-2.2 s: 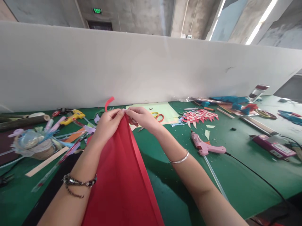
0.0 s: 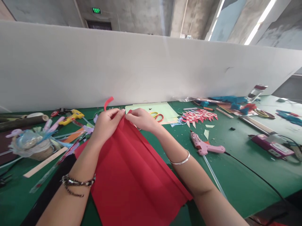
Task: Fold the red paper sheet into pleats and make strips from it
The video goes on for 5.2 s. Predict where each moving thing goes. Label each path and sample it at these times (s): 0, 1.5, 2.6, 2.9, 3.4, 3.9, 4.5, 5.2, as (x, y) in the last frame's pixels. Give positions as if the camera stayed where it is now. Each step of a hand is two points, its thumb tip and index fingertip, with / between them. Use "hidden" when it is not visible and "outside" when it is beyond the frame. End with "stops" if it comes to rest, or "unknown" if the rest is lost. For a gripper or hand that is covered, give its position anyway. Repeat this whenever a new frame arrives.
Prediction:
large red paper sheet: (130, 173) (127, 169) (121, 168) (119, 166) (119, 165) (118, 161) (117, 158) (114, 154)
narrow red paper strip: hidden (126, 111) (128, 112) (130, 112) (132, 110) (136, 115) (132, 110) (131, 116)
left hand: (120, 109)/(118, 119) (115, 108)/(112, 117) (107, 105)/(105, 114) (100, 104)/(99, 113) (101, 105)/(99, 113) (95, 103)/(94, 112) (89, 101)/(88, 110) (83, 100)/(82, 110)
right hand: (121, 114)/(132, 119) (121, 115)/(128, 122) (120, 118)/(129, 125) (119, 117)/(128, 126) (118, 120)/(132, 126) (116, 122)/(128, 129) (123, 117)/(130, 126) (120, 120)/(135, 123)

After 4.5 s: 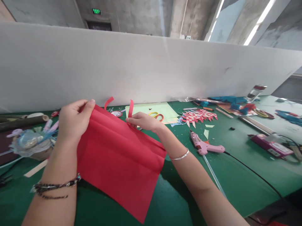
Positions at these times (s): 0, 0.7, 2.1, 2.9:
large red paper sheet: (116, 158) (112, 154) (108, 146) (107, 145)
narrow red paper strip: (131, 110) (129, 116) (137, 112) (133, 113)
left hand: (87, 102)/(87, 111) (82, 101)/(81, 110) (66, 98)/(66, 109) (61, 99)/(60, 110)
right hand: (121, 117)/(128, 126) (118, 120)/(133, 123) (126, 114)/(139, 119) (124, 116)/(136, 124)

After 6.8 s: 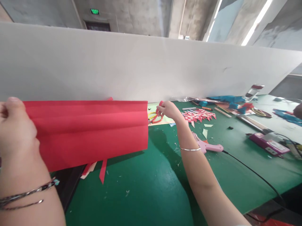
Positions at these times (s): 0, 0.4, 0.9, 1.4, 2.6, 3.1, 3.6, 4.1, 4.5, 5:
large red paper sheet: hidden hidden hidden (123, 86) (159, 86) (152, 81) (134, 111) (136, 114) stops
narrow red paper strip: (161, 104) (145, 124) (116, 159) (119, 160) (125, 138) (73, 132) (66, 134) (61, 141) (58, 131) (51, 145)
wide red paper strip: (110, 99) (110, 99) (110, 99) (110, 99) (110, 99) (110, 99) (110, 99) (110, 99) (110, 99) (99, 110)

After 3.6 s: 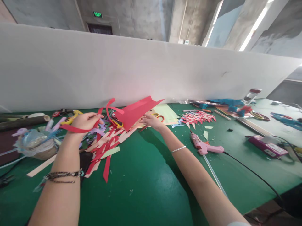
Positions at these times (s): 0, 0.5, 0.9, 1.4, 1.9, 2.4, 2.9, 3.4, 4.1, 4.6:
narrow red paper strip: (79, 131) (75, 137) (74, 128) (68, 140) (49, 156) (105, 175) (124, 172) (120, 156) (128, 145) (143, 167)
wide red paper strip: (107, 109) (107, 109) (107, 109) (107, 110) (107, 119) (147, 150) (150, 148) (149, 150) (155, 147) (151, 144)
bunch of woven red and cream paper strips: (106, 144) (106, 144) (106, 144) (106, 144) (106, 144) (106, 144) (107, 143) (102, 139) (103, 134) (104, 136)
left hand: (97, 115)/(99, 118) (96, 116)/(97, 118) (98, 115)/(98, 119) (99, 116)/(98, 123) (93, 105)/(93, 116) (124, 116)/(135, 125) (124, 158)/(128, 149) (119, 141)/(123, 135) (120, 143)/(124, 147) (140, 160)/(148, 147)
right hand: (138, 118)/(137, 115) (125, 124)/(121, 124) (109, 125)/(112, 122) (107, 123)/(110, 119) (118, 114)/(117, 117) (151, 156)/(152, 158) (155, 159)/(157, 162) (156, 161)/(156, 163) (162, 152)/(163, 154) (140, 167)/(144, 157)

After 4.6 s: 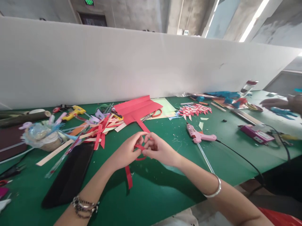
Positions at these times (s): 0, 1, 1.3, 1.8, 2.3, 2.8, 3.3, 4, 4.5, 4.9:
narrow red paper strip: (139, 149) (148, 144) (145, 145) (147, 147) (146, 148) (146, 152) (145, 149) (144, 148) (154, 159) (154, 167)
left hand: (138, 147)/(145, 135) (142, 144)/(138, 154) (141, 146)/(135, 155) (139, 145)/(138, 149) (139, 144)/(140, 146) (138, 148)/(139, 153) (139, 143)/(140, 151) (142, 147)/(139, 141) (143, 143)/(143, 144) (145, 144)/(145, 143)
right hand: (138, 151)/(141, 143) (147, 136)/(153, 140) (147, 141)/(147, 133) (145, 144)/(148, 153) (146, 143)/(147, 151) (143, 154)/(147, 161) (143, 152)/(150, 159) (142, 151)/(147, 154) (143, 146)/(145, 152) (142, 147)/(144, 156)

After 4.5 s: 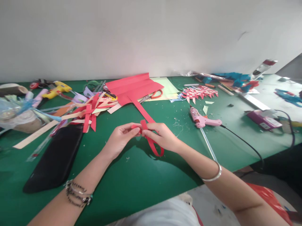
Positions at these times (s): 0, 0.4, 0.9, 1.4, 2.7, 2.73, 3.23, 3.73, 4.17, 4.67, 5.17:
narrow red paper strip: (152, 146) (152, 154) (150, 144) (143, 131) (138, 123) (137, 123) (134, 116) (135, 114) (134, 114) (127, 125) (129, 131)
left hand: (138, 127)/(138, 128) (141, 128)/(141, 127) (139, 129)/(143, 128) (137, 126)/(142, 126) (123, 116)/(123, 115) (121, 115)/(121, 115) (111, 111)/(110, 113) (111, 111)/(109, 112) (111, 110)/(108, 113) (82, 134)/(84, 122) unknown
right hand: (139, 130)/(141, 137) (137, 132)/(140, 142) (138, 131)/(143, 140) (137, 135)/(146, 132) (141, 130)/(138, 131) (142, 129)/(138, 131) (149, 115)/(147, 118) (151, 112)/(150, 116) (153, 111)/(157, 119) (144, 120)/(149, 127) (138, 127)/(144, 133)

